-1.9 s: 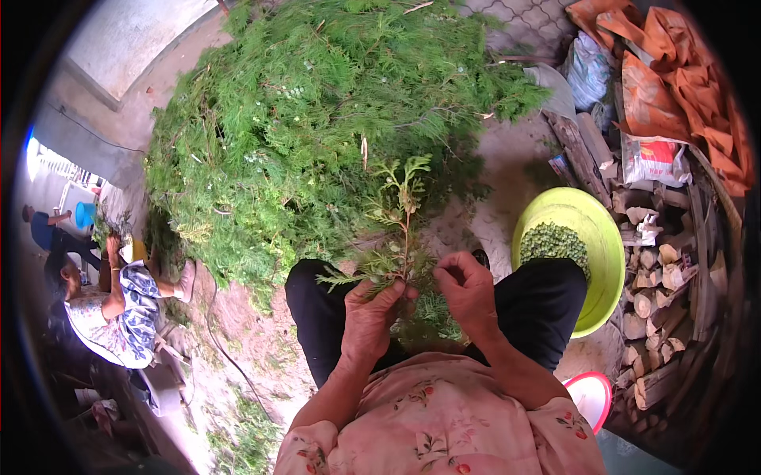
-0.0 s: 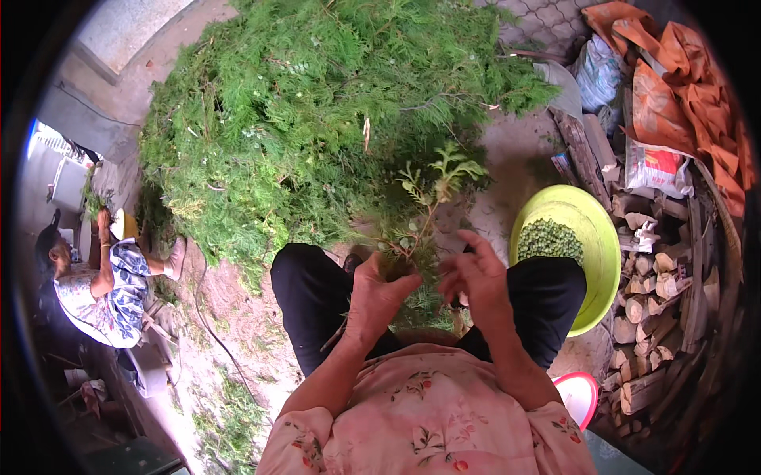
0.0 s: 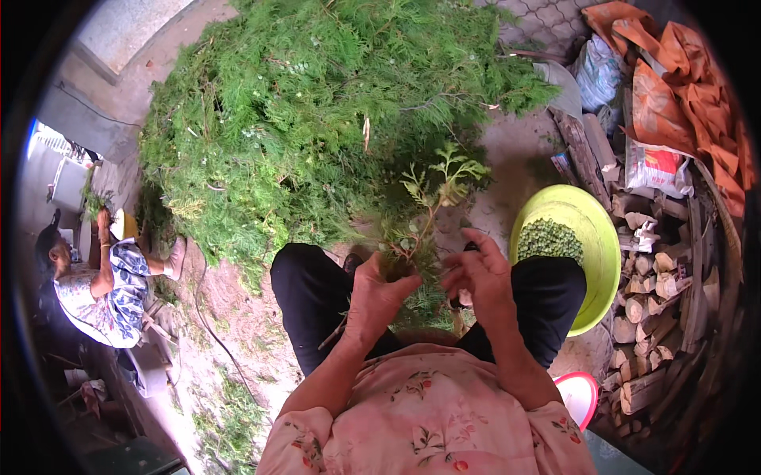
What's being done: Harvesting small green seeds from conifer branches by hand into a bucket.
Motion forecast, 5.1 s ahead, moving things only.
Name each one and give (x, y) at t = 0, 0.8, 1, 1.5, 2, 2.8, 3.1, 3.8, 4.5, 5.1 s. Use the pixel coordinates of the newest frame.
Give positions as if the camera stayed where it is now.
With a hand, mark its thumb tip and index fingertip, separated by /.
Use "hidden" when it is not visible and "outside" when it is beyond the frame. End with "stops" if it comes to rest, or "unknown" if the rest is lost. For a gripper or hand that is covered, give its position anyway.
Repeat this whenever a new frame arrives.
green conifer sprig: (410, 241) (410, 254) (409, 251) (413, 241) (411, 251) (411, 256) (416, 255) (428, 256) stops
left hand: (417, 276)/(408, 263) (421, 277)/(410, 285) (420, 276)/(411, 281) (415, 267)/(412, 260) (416, 272)/(410, 273) (409, 280)/(408, 278) (417, 280)/(411, 277) (417, 278)/(419, 283) (420, 277)/(422, 285) (415, 277)/(414, 284)
right hand: (448, 270)/(451, 233) (453, 242)/(444, 236) (451, 243)/(444, 234) (435, 271)/(432, 265) (431, 264)/(424, 248) (474, 249)/(469, 249) (448, 259)/(447, 247) (456, 263)/(450, 262) (452, 263)/(444, 263) (447, 262)/(438, 259)

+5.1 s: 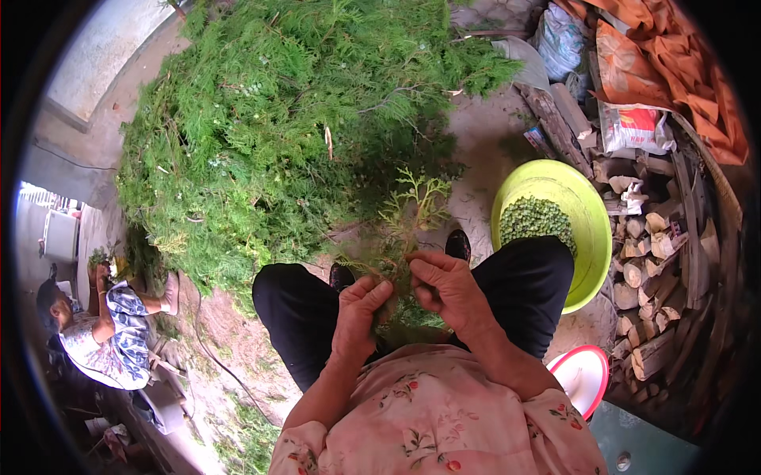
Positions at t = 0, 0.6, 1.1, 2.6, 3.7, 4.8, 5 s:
green conifer sprig: (398, 255) (390, 256) (402, 263) (372, 263) (373, 268) (373, 269) (380, 268)
left hand: (388, 282)/(389, 288) (384, 283)/(383, 293) (387, 289)/(391, 292) (370, 281)/(375, 283) (375, 279)/(374, 285) (368, 288)/(372, 296) (370, 291)/(376, 301)
right hand: (419, 262)/(410, 260) (445, 255)/(439, 257) (410, 269)/(402, 272) (422, 271)/(412, 265) (404, 279)/(402, 271) (593, 224)/(602, 212) (553, 220)/(553, 210)

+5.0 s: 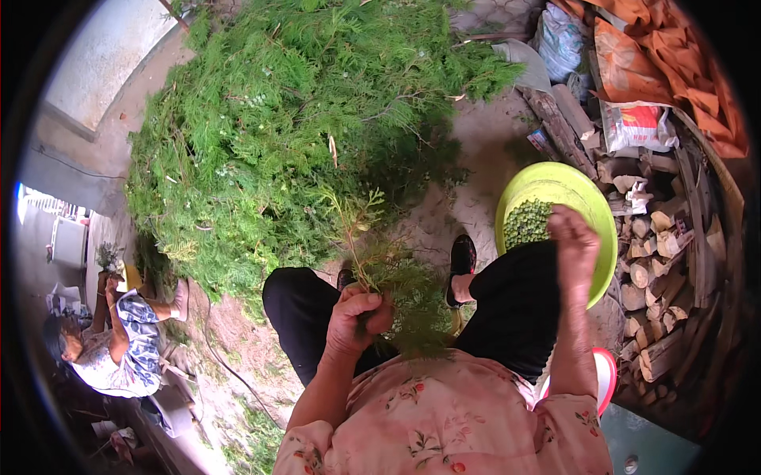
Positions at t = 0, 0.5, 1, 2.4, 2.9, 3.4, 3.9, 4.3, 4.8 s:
green conifer sprig: (383, 273) (393, 283) (396, 289) (398, 289) (396, 286) (396, 291) (397, 292) (410, 298) (397, 299)
left hand: (374, 296)/(380, 306) (382, 304)/(372, 321) (376, 304)/(377, 315) (371, 292)/(390, 303) (358, 293)/(385, 307) (360, 298)/(390, 309) (362, 298)/(391, 311) (370, 300)/(394, 317) (349, 299)/(385, 309)
right hand: (555, 223)/(554, 213) (417, 265)/(422, 254) (436, 261)/(433, 250) (423, 265)/(424, 254) (458, 241)/(453, 243) (416, 276)/(408, 270) (418, 281)/(411, 271) (439, 263)/(443, 259) (433, 256)/(416, 257)

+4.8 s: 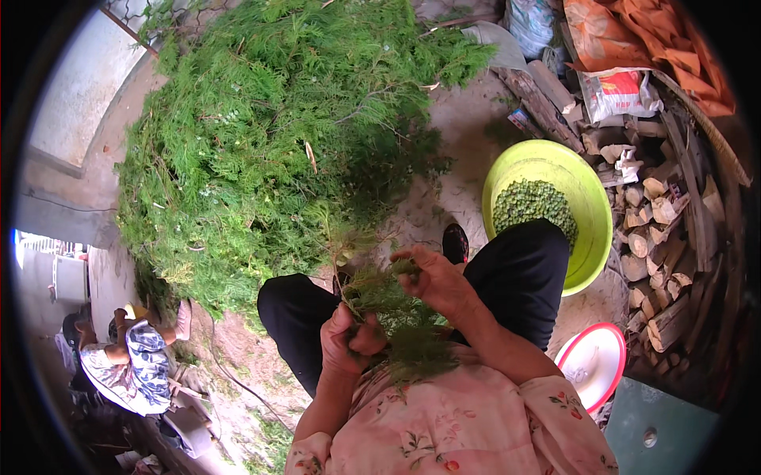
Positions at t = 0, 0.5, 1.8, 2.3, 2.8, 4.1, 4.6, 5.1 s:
green conifer sprig: (383, 299) (385, 292) (391, 285) (377, 292) (369, 280) (358, 289) (370, 281) (368, 285)
left hand: (334, 304)/(372, 311) (342, 295)/(377, 307) (352, 292)/(376, 310) (354, 295)/(364, 297) (346, 286)/(368, 299) (388, 294)/(385, 308) (389, 296)/(390, 295) (396, 307)/(397, 306)
right hand: (415, 252)/(399, 255) (415, 255)/(408, 255) (435, 242)/(430, 237) (405, 279)/(395, 279) (463, 238)/(463, 232) (382, 286)/(383, 279) (401, 277)/(396, 270) (404, 301)/(390, 290)

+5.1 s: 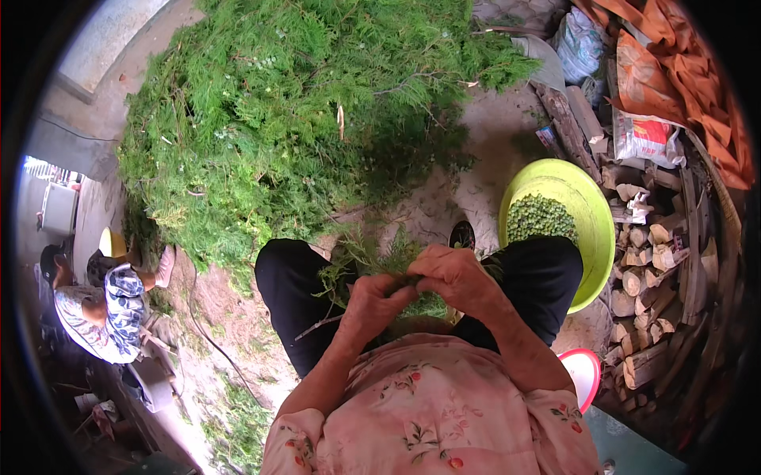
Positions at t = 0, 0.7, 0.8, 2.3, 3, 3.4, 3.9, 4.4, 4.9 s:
green conifer sprig: (386, 264) (393, 265) (392, 265) (396, 265) (401, 265) (396, 263) (400, 262) (409, 263) (419, 261)
left hand: (411, 292)/(410, 291) (409, 294)/(411, 285) (410, 293)/(412, 283) (404, 287)/(408, 287) (405, 278)/(409, 284) (406, 280)/(413, 282) (405, 278)/(411, 276) (410, 284)/(418, 274) (407, 280)/(415, 265)
right hand: (423, 287)/(411, 272) (429, 274)/(420, 263) (430, 273)/(421, 262) (422, 294)/(414, 279) (430, 267)/(427, 265) (421, 272)/(420, 264) (420, 288)/(421, 275) (462, 254)/(456, 250) (577, 233)/(577, 223)

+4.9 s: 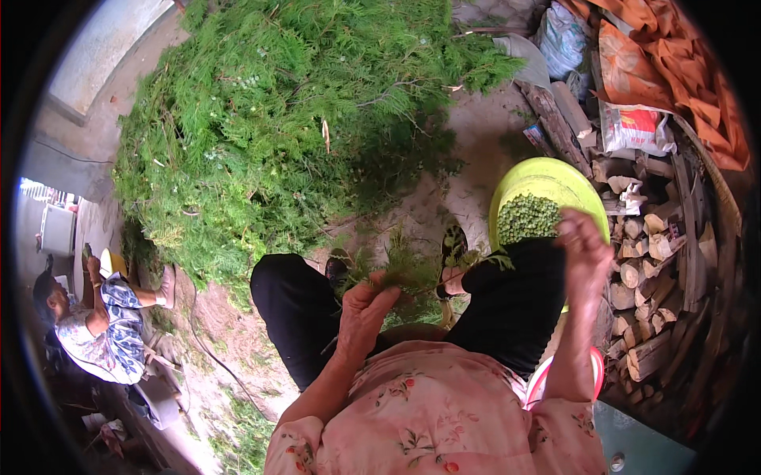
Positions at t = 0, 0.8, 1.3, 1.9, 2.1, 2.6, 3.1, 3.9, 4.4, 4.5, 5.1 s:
green conifer sprig: (407, 271) (406, 271) (417, 278) (417, 293) (422, 295) (444, 288) (461, 225) (371, 210) (333, 243) (333, 244) (350, 244)
left hand: (396, 290)/(403, 275) (396, 276)/(398, 264) (413, 284)/(413, 273) (417, 296)/(419, 284) (420, 292)/(422, 280) (440, 267)/(442, 260) (442, 200)/(438, 202) (383, 239)/(372, 229) (331, 249)/(332, 248) (330, 252)/(333, 252) (343, 249)/(347, 247)
right hand: (565, 233)/(565, 223) (419, 297)/(405, 282) (454, 282)/(453, 257) (426, 293)/(425, 277) (437, 272)/(429, 273) (477, 246)/(467, 240) (540, 250)/(543, 232) (389, 244)/(388, 235) (358, 261)/(355, 238) (359, 257)/(358, 233) (378, 233)/(373, 220)

